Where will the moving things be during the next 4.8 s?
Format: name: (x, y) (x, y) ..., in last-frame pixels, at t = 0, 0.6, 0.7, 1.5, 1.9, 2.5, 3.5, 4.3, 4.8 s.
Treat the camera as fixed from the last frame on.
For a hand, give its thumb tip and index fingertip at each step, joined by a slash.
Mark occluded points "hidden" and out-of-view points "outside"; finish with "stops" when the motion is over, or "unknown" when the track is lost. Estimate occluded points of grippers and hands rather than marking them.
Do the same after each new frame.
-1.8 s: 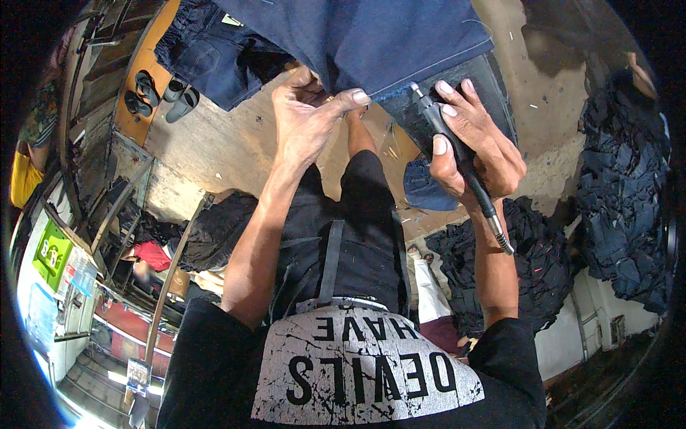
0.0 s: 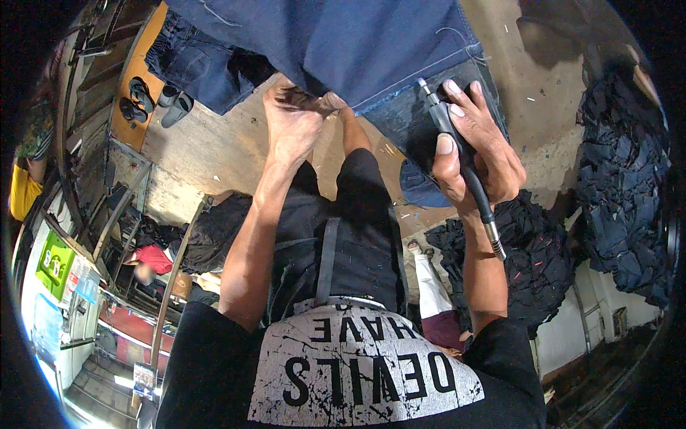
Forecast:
black rotary grinder handpiece: (450, 131) (459, 115) (460, 114) (515, 138) (386, 106) (552, 157) (315, 9) (306, 5) outside
dark blue denim shorts: (348, 45) (342, 39) (342, 39) outside outside (340, 14) outside outside outside
left hand: (347, 94)/(331, 80) (343, 86)/(326, 67) (341, 86)/(326, 68) (337, 93)/(318, 54) outside (453, 21)/outside outside outside outside
right hand: (449, 129)/(452, 109) (455, 110)/(461, 91) (458, 110)/(464, 91) (517, 115)/(512, 95) (366, 93)/(380, 73) (548, 117)/(556, 117) (309, 5)/outside (307, 1)/outside outside

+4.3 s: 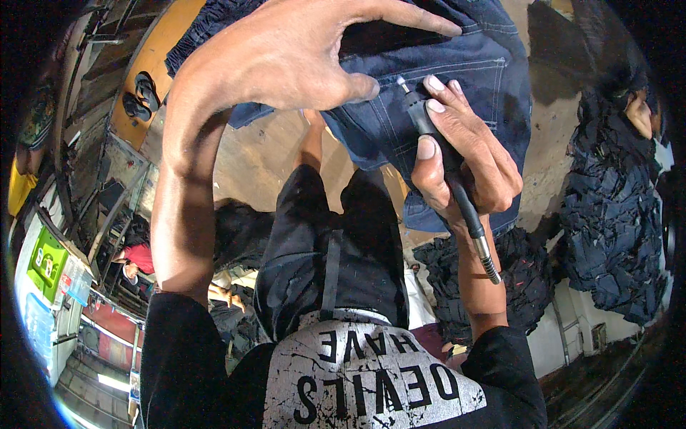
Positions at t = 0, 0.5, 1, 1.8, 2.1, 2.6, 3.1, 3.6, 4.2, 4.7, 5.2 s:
black rotary grinder handpiece: (431, 134) (481, 125) (462, 124) (500, 116) (491, 117) (497, 117) (558, 184) (512, 229) (510, 224) (471, 148) (422, 130)
dark blue denim shorts: (439, 97) (439, 97) (439, 97) (439, 97) (439, 97) (439, 97) (439, 97) (460, 149) (435, 101) (419, 95) (426, 98)
left hand: (355, 79)/(446, 32) (377, 85)/(458, 33) (374, 75)/(469, 30) (421, 89)/(458, 28) (429, 89)/(458, 25) (430, 92)/(456, 25) (357, 20)/outside (358, 86)/(325, 42) outside (393, 113)/(439, 35) (363, 107)/(441, 25)
right hand: (430, 127)/(433, 104) (479, 123)/(481, 94) (462, 120)/(465, 95) (498, 117)/(500, 94) (490, 116)/(496, 93) (495, 115)/(502, 93) (562, 175)/(559, 151) (517, 206)/(525, 207) (506, 195)/(513, 183) (464, 141)/(470, 111) (419, 122)/(415, 97)

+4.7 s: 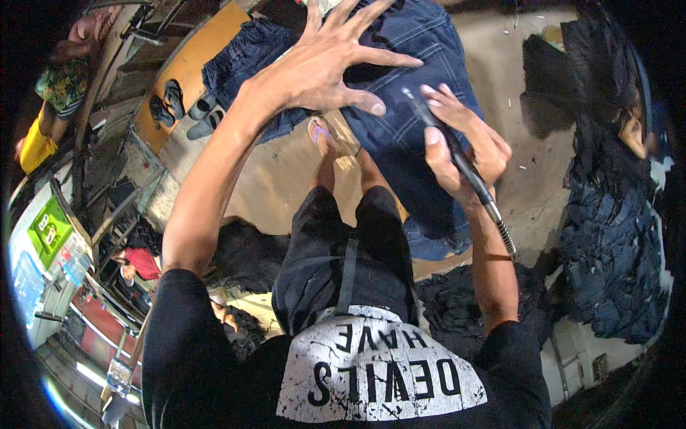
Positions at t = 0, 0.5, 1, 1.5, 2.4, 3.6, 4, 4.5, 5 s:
black rotary grinder handpiece: (439, 134) (404, 123) (405, 122) (428, 105) (430, 101) (450, 88) (454, 85) (501, 236) (484, 281)
dark blue denim shorts: (407, 107) (414, 113) (414, 113) (414, 113) (414, 113) (414, 113) (414, 113) (412, 97) (454, 174)
left hand: (385, 114)/(417, 61) (365, 112)/(418, 53) (365, 111)/(414, 54) (375, 110)/(415, 51) (376, 102)/(413, 46) unknown
right hand: (434, 129)/(437, 108) (402, 118)/(400, 101) (404, 118)/(400, 98) (427, 102)/(425, 83) (431, 100)/(429, 80) (448, 85)/(448, 68) (452, 80)/(452, 63) (494, 196)/(514, 192) (496, 265)/(504, 264)

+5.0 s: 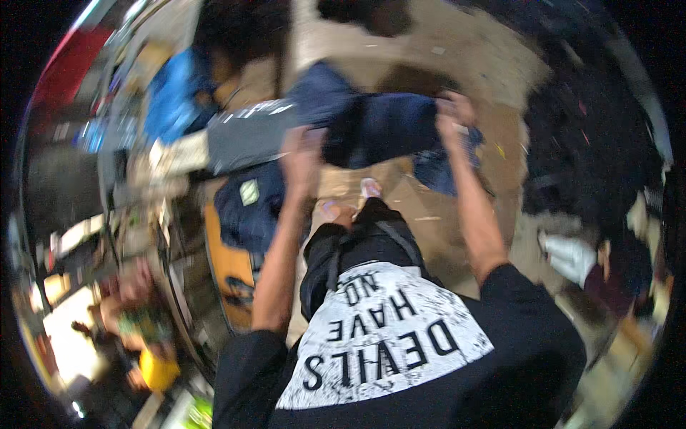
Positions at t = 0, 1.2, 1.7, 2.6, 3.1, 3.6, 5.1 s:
black rotary grinder handpiece: (459, 120) (463, 210) (479, 176) (435, 160) (444, 144) (302, 94) (324, 100)
dark blue denim shorts: (370, 120) (267, 211) stops
dark blue denim shorts: (442, 166) (442, 166) (446, 141) (380, 173) (375, 165) (299, 167) (273, 131)
small tan cardboard piece: (158, 153) (158, 153) (158, 153) (158, 153) (158, 153) (158, 153) (230, 127)
left hand: (319, 133)/(310, 128) (335, 231)/(333, 222) (440, 173)/(422, 161) (407, 203)/(417, 187) (406, 192)/(413, 178) (289, 170)/(282, 162) (226, 128)/(213, 125)
right hand: (442, 104)/(443, 94) (450, 193)/(453, 193) (471, 171)/(472, 172) (406, 160)/(420, 148) (419, 137)/(426, 128) (275, 98)/(288, 82) (302, 92)/(305, 90)

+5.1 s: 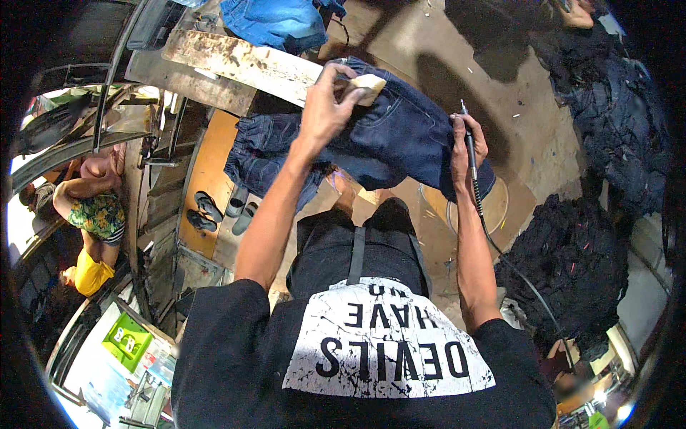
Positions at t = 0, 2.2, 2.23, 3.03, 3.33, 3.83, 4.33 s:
black rotary grinder handpiece: (469, 145) (398, 149) (399, 147) (418, 127) (407, 135) stops
small tan cardboard piece: (366, 88) (369, 120) (369, 120) (376, 117) stops
left hand: (355, 82)/(341, 66) (378, 137)/(386, 112) (377, 138)/(384, 113) (385, 129)/(386, 105) (387, 135)/(383, 106) stops
right hand: (457, 119)/(458, 116) (395, 146)/(396, 134) (395, 146)/(397, 134) (415, 127)/(413, 114) (405, 135)/(403, 122) stops

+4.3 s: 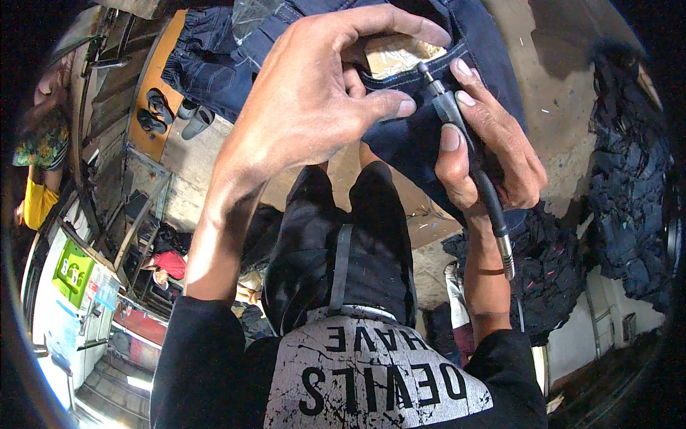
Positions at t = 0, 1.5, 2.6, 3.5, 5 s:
black rotary grinder handpiece: (454, 121) (421, 129) (494, 109) (479, 106) (529, 193)
small tan cardboard piece: (400, 55) (391, 53) (411, 47) (410, 49) (392, 9)
left hand: (422, 109)/(439, 44) (382, 99)/(429, 44) (425, 81)/(436, 26) (414, 86)/(439, 24) outside
right hand: (456, 115)/(466, 91) (419, 127)/(426, 100) (489, 111)/(497, 83) (477, 107)/(484, 80) (534, 168)/(548, 149)

